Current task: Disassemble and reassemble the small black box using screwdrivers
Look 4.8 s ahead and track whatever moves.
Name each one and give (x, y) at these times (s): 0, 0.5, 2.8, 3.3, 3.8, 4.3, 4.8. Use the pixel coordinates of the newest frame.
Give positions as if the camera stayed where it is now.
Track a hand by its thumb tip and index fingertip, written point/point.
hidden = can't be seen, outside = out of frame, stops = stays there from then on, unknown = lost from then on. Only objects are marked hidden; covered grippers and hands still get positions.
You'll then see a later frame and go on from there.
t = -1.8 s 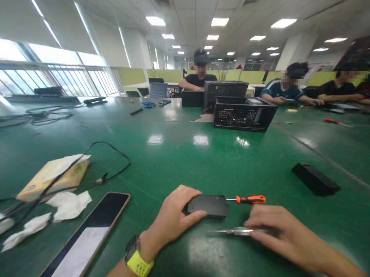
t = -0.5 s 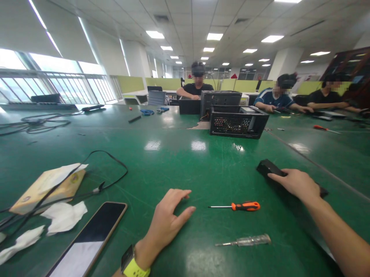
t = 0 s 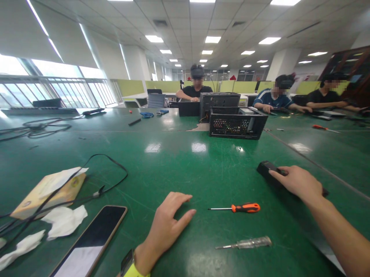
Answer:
left hand: (193, 210)/(193, 200) (193, 210)/(193, 201) (219, 245)/(220, 235) (215, 251)/(215, 239) (211, 241)/(216, 232) (197, 232)/(196, 217) (194, 259)/(196, 212)

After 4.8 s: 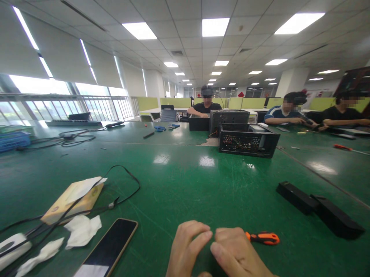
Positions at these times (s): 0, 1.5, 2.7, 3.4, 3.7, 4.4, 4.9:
small black box: (337, 216) hidden (218, 254) stops
orange and black screwdriver: (257, 238) (257, 238) (257, 238) (255, 232) (272, 206) (244, 213) (247, 214)
clear-handled screwdriver: hidden outside (266, 240) outside stops
left hand: outside/(209, 235) (205, 243)/(203, 218) (219, 266)/(216, 245) (220, 268)/(216, 245) (220, 269)/(216, 245) (221, 270)/(216, 244) (221, 272)/(217, 246)

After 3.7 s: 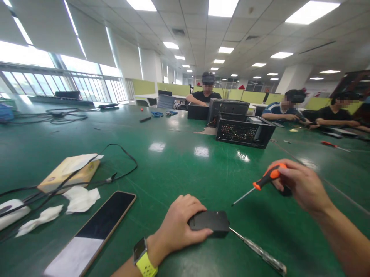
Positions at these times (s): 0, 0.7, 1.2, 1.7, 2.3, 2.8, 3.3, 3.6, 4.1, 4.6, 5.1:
orange and black screwdriver: (263, 182) (238, 185) (241, 185) (240, 186) (239, 186) (242, 193) (241, 200) (235, 202) (234, 202) (243, 210) (243, 208)
right hand: (276, 171)/(270, 174) (246, 173)/(242, 177) (249, 173)/(244, 177) (247, 176)/(242, 178) (246, 175)/(242, 179) (249, 192)/(251, 195) (246, 183)/(261, 202) (238, 187)/(251, 204) (239, 193)/(244, 201) (251, 210)/(253, 207) (255, 225)/(262, 222)

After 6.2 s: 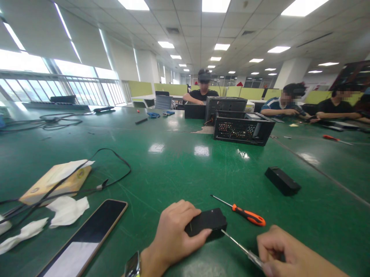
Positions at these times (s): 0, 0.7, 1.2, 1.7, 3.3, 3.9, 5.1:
small black box: (283, 181) (283, 181) (283, 181) (283, 181) hidden (213, 215) (211, 218)
small black box: (206, 224) (209, 225) (211, 227) (210, 225) (259, 174) stops
orange and black screwdriver: (242, 212) (242, 212) (242, 212) (242, 212) (242, 212) (242, 212) (255, 191)
clear-handled screwdriver: (254, 259) (233, 254) (222, 256) (209, 267) stops
left hand: (208, 229)/(203, 218) (212, 234)/(207, 220) (217, 241)/(208, 216) (214, 238)/(203, 221) (196, 210)/(194, 203) (206, 231)/(197, 195) (206, 226)/(203, 210)
right hand: (266, 272)/(277, 272) (236, 261)/(251, 270) outside/(239, 276) unknown

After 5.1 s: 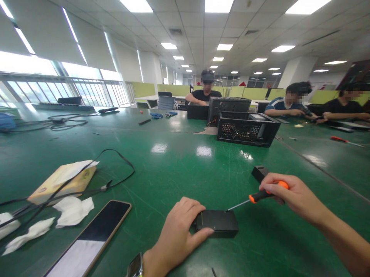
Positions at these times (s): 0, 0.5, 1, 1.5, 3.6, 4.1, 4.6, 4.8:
orange and black screwdriver: (261, 195) (257, 197) (252, 206) (254, 215) (258, 215) stops
clear-handled screwdriver: (214, 272) (214, 272) (214, 272) (214, 272) hidden (230, 266) outside outside
right hand: (263, 185)/(265, 195) (263, 196)/(270, 198) (257, 195)/(260, 204) (261, 209)/(257, 203) unknown

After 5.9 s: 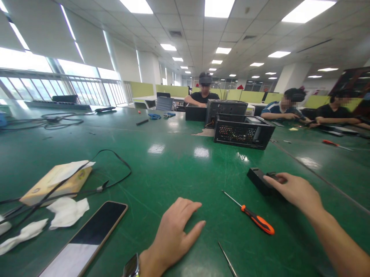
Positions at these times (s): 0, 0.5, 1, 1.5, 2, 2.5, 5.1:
small black box: (260, 181) (241, 189) (211, 215) stops
orange and black screwdriver: (251, 215) (251, 215) (250, 213) (257, 199) (254, 201) (244, 192) (250, 213)
left hand: (202, 222)/(203, 209) (201, 222)/(202, 205) (203, 223)/(203, 199) (205, 226)/(204, 212) stops
right hand: (268, 177)/(276, 179) (248, 191)/(248, 184) (249, 223)/(248, 212) (256, 199)/(252, 204) (256, 203)/(245, 198) (250, 192)/(246, 186) unknown

